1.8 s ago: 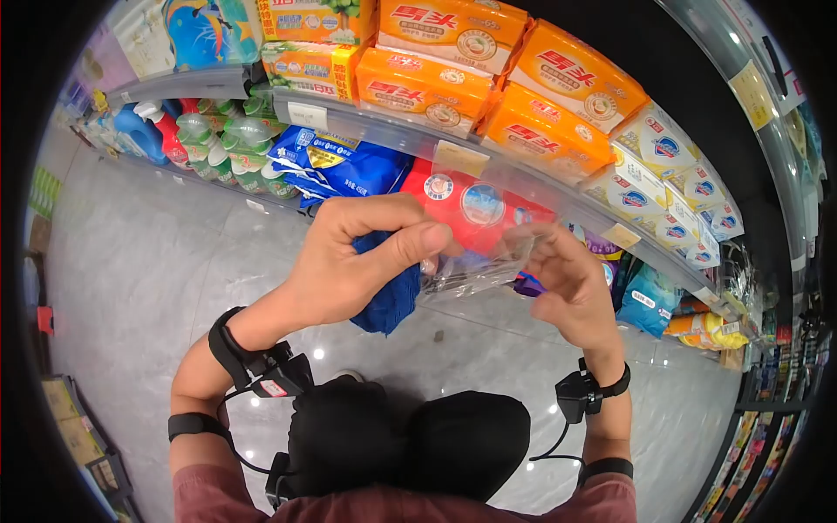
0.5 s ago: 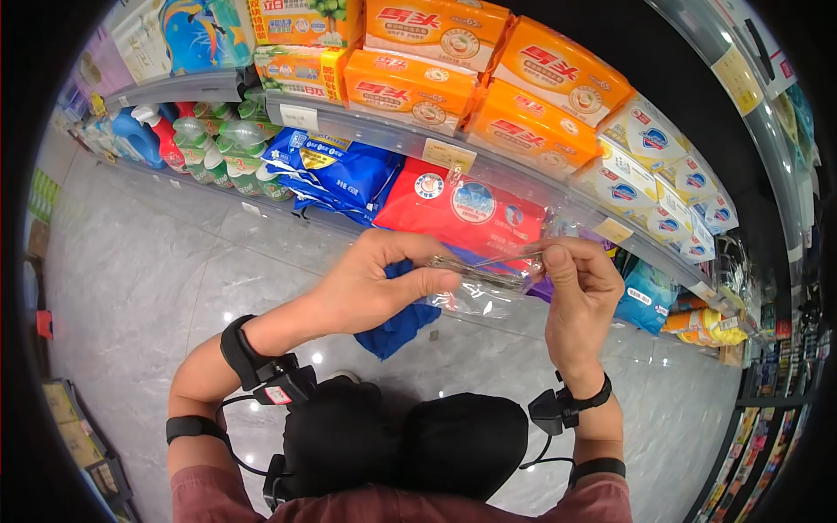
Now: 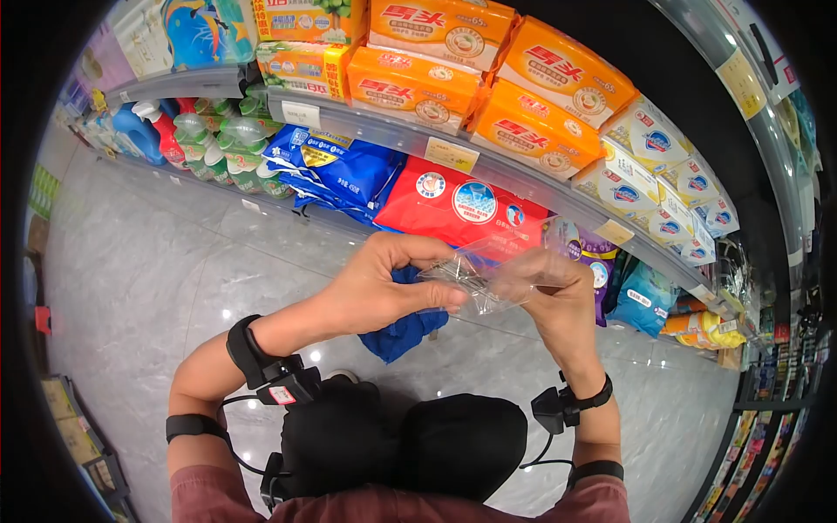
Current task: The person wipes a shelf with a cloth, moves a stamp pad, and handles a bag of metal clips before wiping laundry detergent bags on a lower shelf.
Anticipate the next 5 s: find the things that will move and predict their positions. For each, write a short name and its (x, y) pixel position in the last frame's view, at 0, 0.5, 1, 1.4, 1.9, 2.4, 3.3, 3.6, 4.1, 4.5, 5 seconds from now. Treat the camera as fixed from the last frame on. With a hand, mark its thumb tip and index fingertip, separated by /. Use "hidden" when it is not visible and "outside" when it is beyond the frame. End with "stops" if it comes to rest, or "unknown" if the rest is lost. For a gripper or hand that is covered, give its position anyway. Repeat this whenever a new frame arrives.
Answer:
blue cloth: (400, 327) (402, 323) (407, 329) (407, 318) (382, 311) (322, 337) (354, 348) (308, 393) (265, 350) (278, 320) (190, 313)
clear bag of metal clips: (473, 277) (481, 273) (478, 282) (488, 276) (486, 260) (436, 279) (446, 323) (432, 336) (398, 289) (388, 299) (357, 267)
left hand: (459, 298)/(470, 274) (450, 269)/(449, 289) (458, 288)/(468, 277) (449, 261)/(465, 260) (445, 268)/(448, 261) (372, 277)/(381, 274) (425, 260)/(443, 246) (353, 299)/(385, 285) (338, 291)/(341, 258) (332, 291)/(333, 274) (232, 229)/(240, 224)
right hand: (499, 283)/(503, 276) (506, 291)/(517, 286) (503, 294)/(514, 290) (532, 272)/(543, 263) (512, 270)/(504, 268) (473, 257)/(456, 247) (516, 259)/(482, 238) (496, 268)/(461, 260) (434, 261)/(421, 211) (369, 287)/(369, 274) (360, 236)/(354, 240)

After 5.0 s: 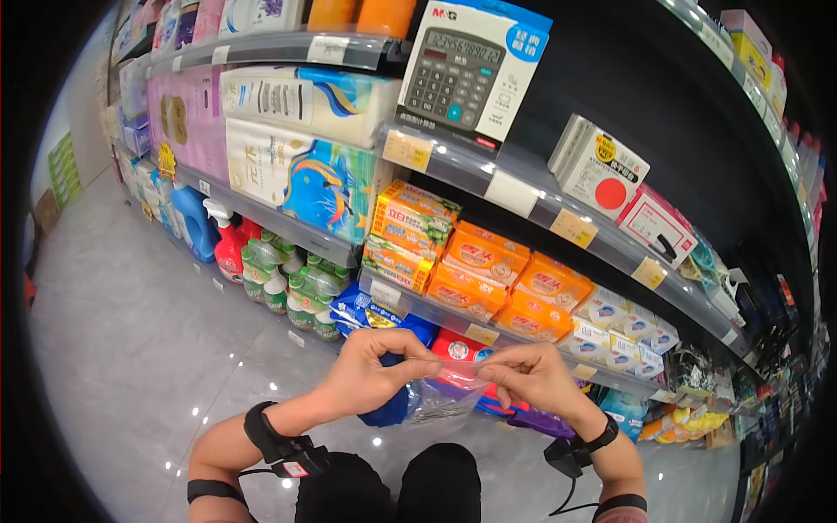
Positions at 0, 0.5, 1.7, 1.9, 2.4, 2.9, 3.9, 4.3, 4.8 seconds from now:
blue cloth: (388, 405) (443, 433) (455, 468) (455, 468) (454, 470) (454, 470) (465, 434) (508, 406) (610, 360)
clear bag of metal clips: (443, 395) (581, 155) (548, 132) (549, 125) (546, 135) (550, 128) (542, 137) (542, 137) hidden
left hand: (436, 369)/(434, 367) (472, 387)/(473, 383) (488, 439)/(487, 437) (489, 440)/(488, 437) (488, 442)/(488, 439) (487, 443)/(488, 440) (468, 388)/(489, 395) (498, 400)/(509, 395) (496, 435)/(499, 431)
right hand: (485, 376)/(477, 377) (635, 157)/(620, 160) (574, 138)/(566, 141) (582, 120)/(576, 120) (583, 128)/(580, 116) (594, 112)/(580, 98) (469, 458)/(459, 421) (520, 418)/(512, 396) (598, 376)/(615, 355)

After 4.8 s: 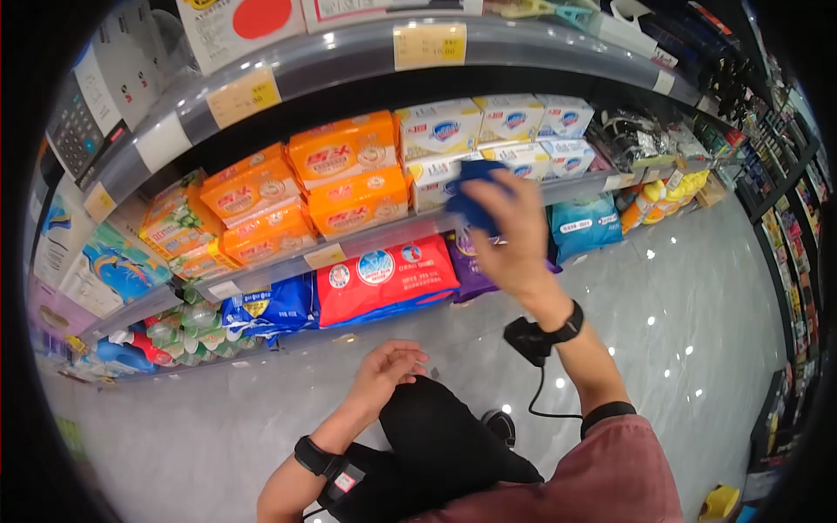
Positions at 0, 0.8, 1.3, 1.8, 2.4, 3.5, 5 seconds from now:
blue cloth: (479, 196) (532, 210) (459, 255) (424, 268) (432, 267) (422, 272) (380, 269)
left hand: (413, 357)/(418, 347) (458, 392)/(464, 375) outside (280, 363)/(277, 336) (270, 333)/(273, 291) (298, 338)/(277, 285) (336, 334)/(320, 275)
right hand: (481, 224)/(476, 187) (535, 207)/(549, 195) (448, 260)/(464, 239) (414, 288)/(409, 264) (417, 294)/(417, 270) (422, 291)/(419, 268) (376, 278)/(364, 255)

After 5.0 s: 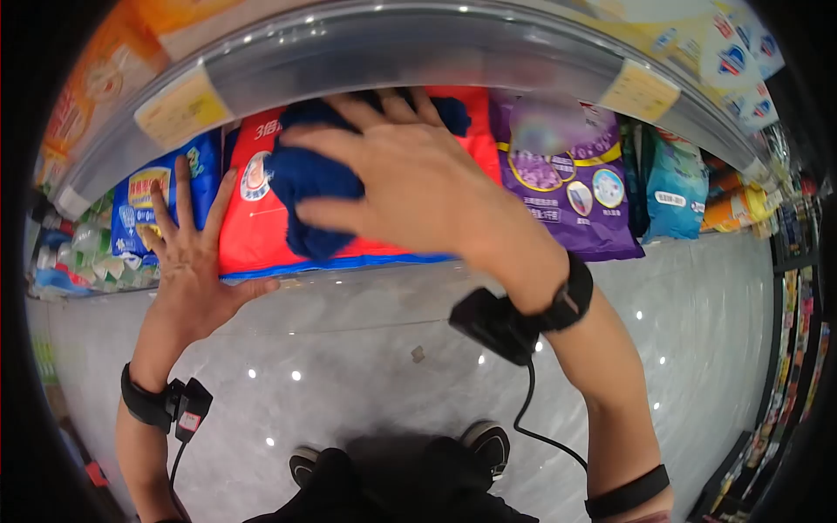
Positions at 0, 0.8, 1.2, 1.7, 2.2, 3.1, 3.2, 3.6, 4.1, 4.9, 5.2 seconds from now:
blue cloth: (343, 170) (507, 128) (599, 146) (540, 189) (245, 181) (151, 205) (135, 202) (145, 226) (357, 207) (666, 224) (668, 181)
right hand: (330, 192)/(311, 130) (507, 130)/(513, 103) (582, 155)/(598, 130) (519, 225)/(539, 146) (223, 184)/(227, 116) (131, 219)/(127, 181) (130, 238)/(121, 212) (165, 245)/(145, 252) (381, 236)/(331, 208) (678, 239)/(666, 204) (648, 196)/(652, 169)

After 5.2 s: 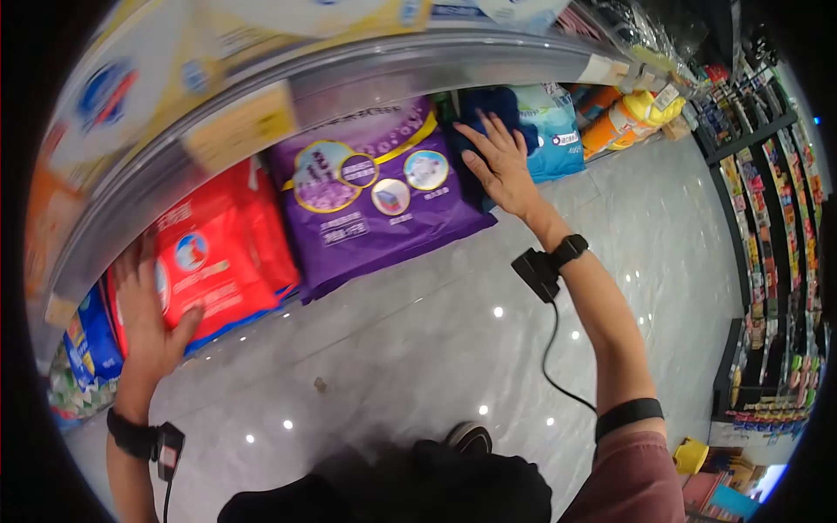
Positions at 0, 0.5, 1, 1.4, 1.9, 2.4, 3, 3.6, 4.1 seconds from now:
blue cloth: (490, 131) (510, 97) (541, 113) (543, 135) (540, 150) (539, 150) (538, 153) (532, 201) (522, 197)
right hand: (469, 157)/(467, 126) (498, 83)/(506, 64) (536, 125)/(542, 104) (534, 157)/(538, 135) (531, 174)/(538, 153) (530, 174)/(538, 154) (528, 177)/(538, 156) (542, 191)/(551, 170) (521, 193)/(535, 160)

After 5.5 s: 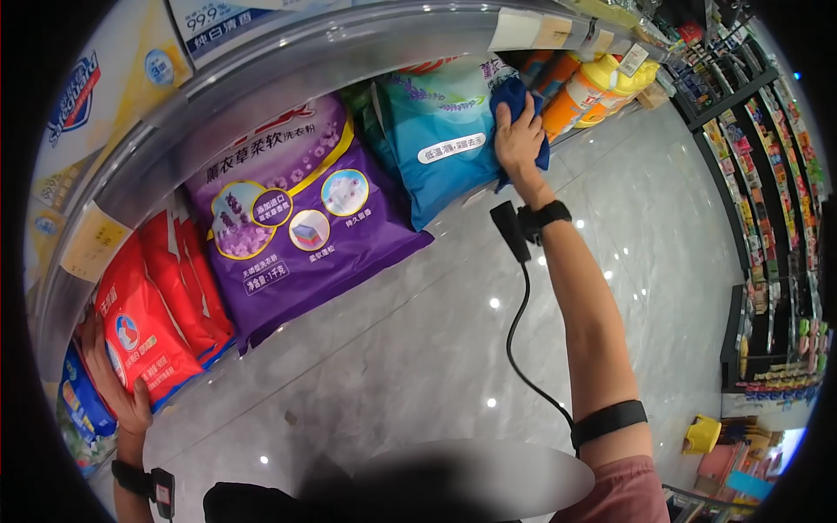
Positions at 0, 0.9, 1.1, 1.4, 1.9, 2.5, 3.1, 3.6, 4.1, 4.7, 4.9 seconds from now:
blue cloth: (515, 115) (486, 149) (443, 139) (461, 104) (432, 168) (319, 221) (258, 222) (227, 224) (383, 258) (261, 377) (296, 373)
right hand: (496, 107)/(526, 93) (456, 196)/(462, 154) (413, 156)/(419, 116) (400, 89)/(410, 60) (407, 198)/(386, 177) (335, 265)/(304, 219) (241, 165)/(244, 141) (233, 282)/(209, 255) (402, 299)/(369, 291) (285, 388)/(254, 373) (299, 379)/(283, 343)

